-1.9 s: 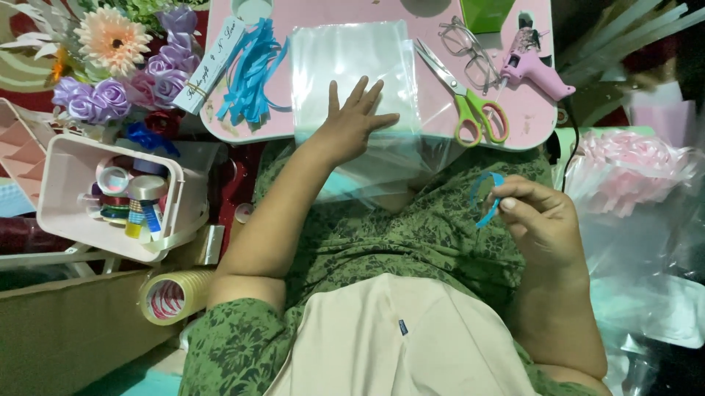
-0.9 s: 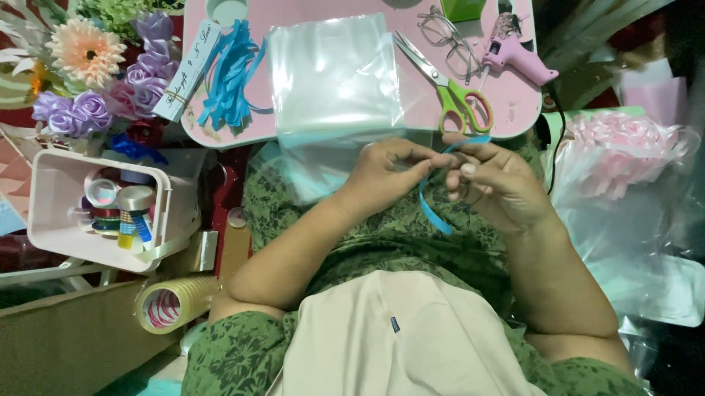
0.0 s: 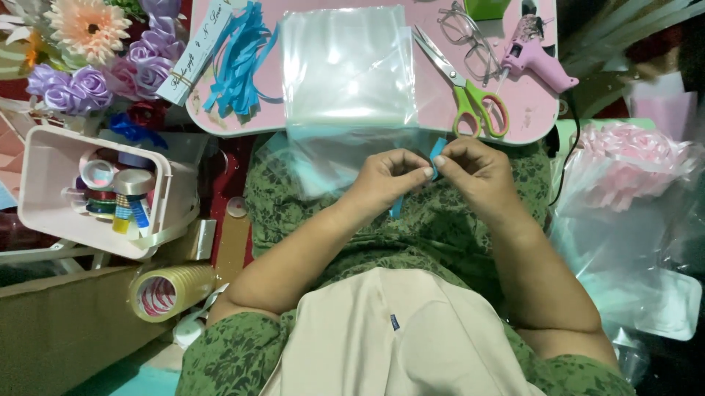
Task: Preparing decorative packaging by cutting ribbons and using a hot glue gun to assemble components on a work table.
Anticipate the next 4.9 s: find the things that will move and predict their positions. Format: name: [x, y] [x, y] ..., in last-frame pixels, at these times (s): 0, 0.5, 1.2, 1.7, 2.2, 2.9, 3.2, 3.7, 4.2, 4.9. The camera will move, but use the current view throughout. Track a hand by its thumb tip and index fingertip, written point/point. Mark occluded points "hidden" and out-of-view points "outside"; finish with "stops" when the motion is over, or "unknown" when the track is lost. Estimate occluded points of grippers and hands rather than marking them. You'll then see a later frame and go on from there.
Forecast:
blue ribbon strip: [430, 167] [414, 184] [367, 161] [362, 164] [359, 151] [346, 137] [349, 138] [385, 167] [392, 173] [431, 181]
green-handled scissors: [464, 86] [464, 86] [460, 83] [478, 64] outside [298, 12] stops
pink hot glue gun: [530, 56] [530, 56] [530, 56] [530, 56] [530, 56] [530, 56] [530, 56] [537, 61] [667, 134] [503, 210]
left hand: [430, 170]/[431, 166] [417, 163]/[414, 158] [367, 136]/[363, 134] [361, 136]/[360, 135] [360, 136]/[360, 127] [347, 129]/[347, 128] [343, 123]/[345, 119] [387, 130]/[394, 126] [401, 157]/[401, 162] [430, 173]/[433, 175]
right hand: [433, 157]/[437, 161] [450, 132]/[472, 100] [471, 121]/[477, 108] [484, 91]/[497, 79] [384, 14]/outside outside [533, 26]/outside [542, 82]/[556, 57] [615, 164]/[635, 116] [458, 214]/[479, 200]

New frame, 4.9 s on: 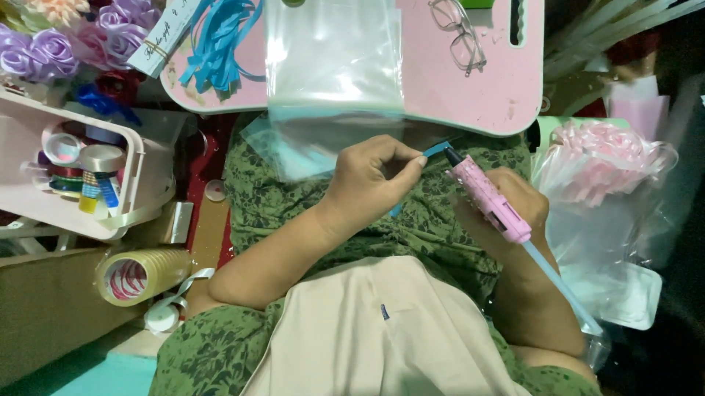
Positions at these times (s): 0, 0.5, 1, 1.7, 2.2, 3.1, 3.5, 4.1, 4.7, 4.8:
blue ribbon strip: [419, 165] [416, 167] [414, 170] [396, 177] [385, 154] [400, 159] stops
pink hot glue gun: [488, 198] [482, 193] [481, 193] [537, 95] [530, 71] [469, 167] [473, 162] [473, 166] [463, 177] [465, 172]
left hand: [418, 157]/[421, 159] [416, 161]/[419, 163] [415, 163]/[420, 162] [411, 153]/[410, 164] [394, 133]/[394, 141] [405, 148]/[408, 149] stops
right hand: [443, 201]/[465, 187] [462, 184]/[467, 190] [461, 183]/[471, 190] [543, 108]/[555, 102] [523, 75]/[527, 85] [452, 169]/[467, 168] [459, 159]/[470, 160] [450, 168]/[471, 163] [443, 174]/[467, 175] [442, 177]/[468, 169]

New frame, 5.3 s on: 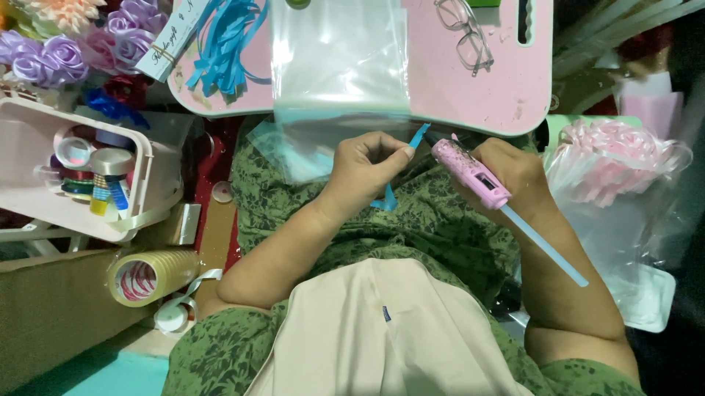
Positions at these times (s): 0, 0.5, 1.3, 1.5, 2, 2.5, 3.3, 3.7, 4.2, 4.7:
blue ribbon strip: [402, 163] [397, 167] [389, 153] [392, 149] [409, 146] [470, 134] [468, 59] stops
pink hot glue gun: [470, 173] [539, 70] [525, 43] [529, 47] stops
left hand: [405, 151]/[409, 153] [408, 148]/[408, 157] [397, 133]/[397, 141] [398, 125]/[395, 132] [409, 136]/[411, 140] [412, 141]/[417, 136] [405, 89]/[413, 69] [416, 93]/[418, 75] [427, 102]/[420, 78] [430, 102]/[422, 81]
right hand: [450, 173]/[476, 172] [530, 91]/[549, 75] [528, 62]/[553, 22] [460, 103]/[478, 85] [410, 146]/[410, 149] [436, 95]/[443, 99] [441, 61]/[447, 63] [439, 61]/[447, 57] [440, 66]/[449, 60] [441, 67]/[450, 58]

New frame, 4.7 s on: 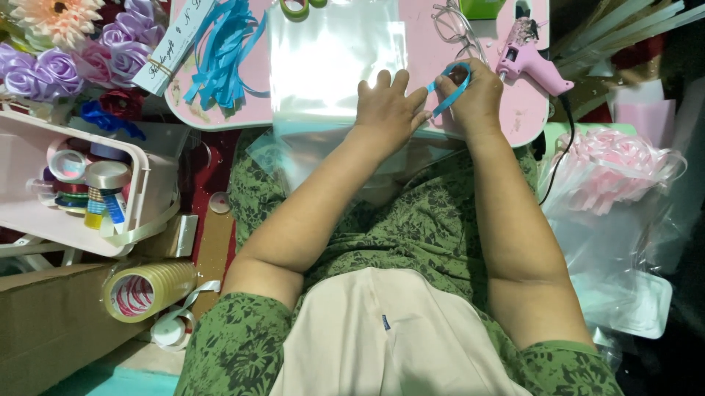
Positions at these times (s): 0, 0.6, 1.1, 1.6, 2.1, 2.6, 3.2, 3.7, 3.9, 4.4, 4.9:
blue ribbon strip: [462, 69] [462, 72] [459, 73] [461, 71] [461, 72] [460, 74] [454, 85] [463, 75] [468, 78] [475, 87] [462, 77]
left hand: [429, 114]/[420, 92] [426, 110]/[416, 94] [400, 114]/[417, 94] [405, 112]/[424, 84] [406, 113]/[420, 91] [403, 106]/[424, 91] [409, 89]/[403, 90] [436, 60]/[449, 45] [450, 75]/[460, 49] [471, 92]/[486, 85] [462, 76]/[472, 67]
right hand: [439, 78]/[448, 70] [458, 98]/[476, 54] [453, 91]/[462, 67] [454, 94]/[452, 78] [454, 95]/[453, 78] [452, 97]/[453, 79] [487, 72]/[491, 68] [488, 73]/[488, 65] [484, 76]/[481, 68] [479, 85]/[478, 79] [527, 78]/[550, 35]

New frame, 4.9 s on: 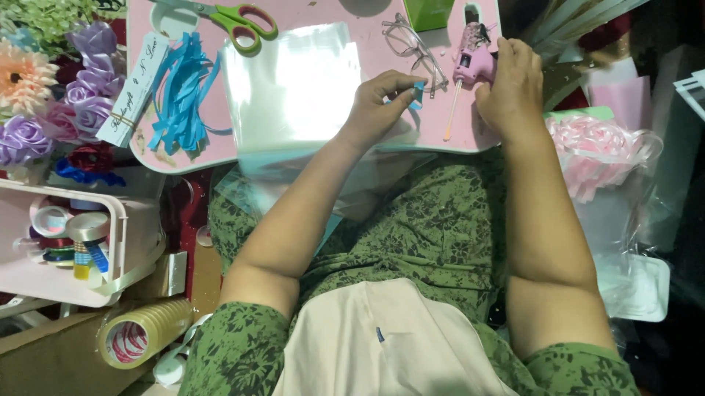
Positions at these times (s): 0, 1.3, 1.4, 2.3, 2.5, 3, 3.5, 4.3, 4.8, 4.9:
blue ribbon strip: [418, 93] [427, 92] [426, 92] [428, 95] [428, 95] [427, 96] [426, 97] [414, 101] [410, 107] [412, 107]
pink hot glue gun: [475, 62] [475, 141] [472, 140] [463, 123] [461, 125] [460, 126] [459, 126] [496, 76] [476, 71] [485, 70]
left hand: [417, 92]/[426, 82] [421, 95]/[424, 97] [421, 95]/[423, 98] [421, 95]/[422, 103] [421, 95]/[422, 104] [421, 95]/[422, 104] [420, 95]/[421, 104] [413, 96]/[416, 99] [415, 99]/[423, 88] [414, 100]/[423, 88]
right hand: [486, 84]/[502, 39] [440, 144]/[452, 147] [440, 144]/[452, 147] [438, 133]/[453, 139] [438, 136]/[453, 143] [440, 134]/[455, 143] [443, 136]/[459, 147] [512, 93]/[504, 87] [479, 80]/[487, 57] [452, 101]/[454, 77]

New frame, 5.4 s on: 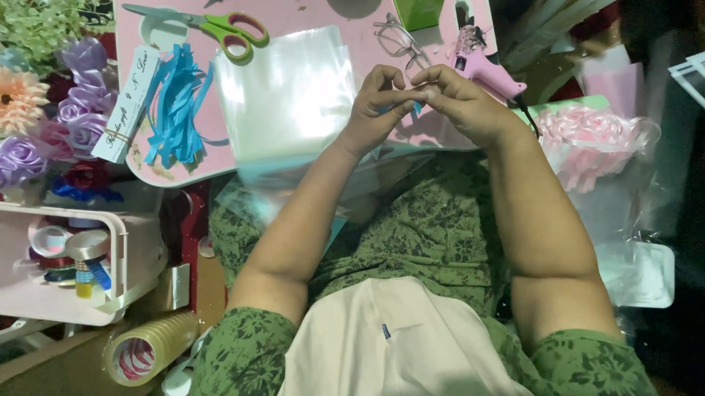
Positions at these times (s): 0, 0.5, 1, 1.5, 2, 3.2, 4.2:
blue ribbon strip: [415, 106] [414, 97] [399, 97] [397, 95] [394, 95] [403, 87] [401, 89]
left hand: [414, 103]/[422, 91] [395, 84]/[400, 57] [368, 84]/[377, 75] [373, 108]/[372, 95] [384, 116]/[372, 97] [378, 114]/[374, 100] [369, 111]/[373, 102]
right hand: [423, 93]/[412, 85] [432, 86]/[429, 65] [415, 107]/[406, 87] [406, 101]/[403, 87] [406, 105]/[401, 86] [403, 126]/[398, 127] [405, 125]/[396, 117]

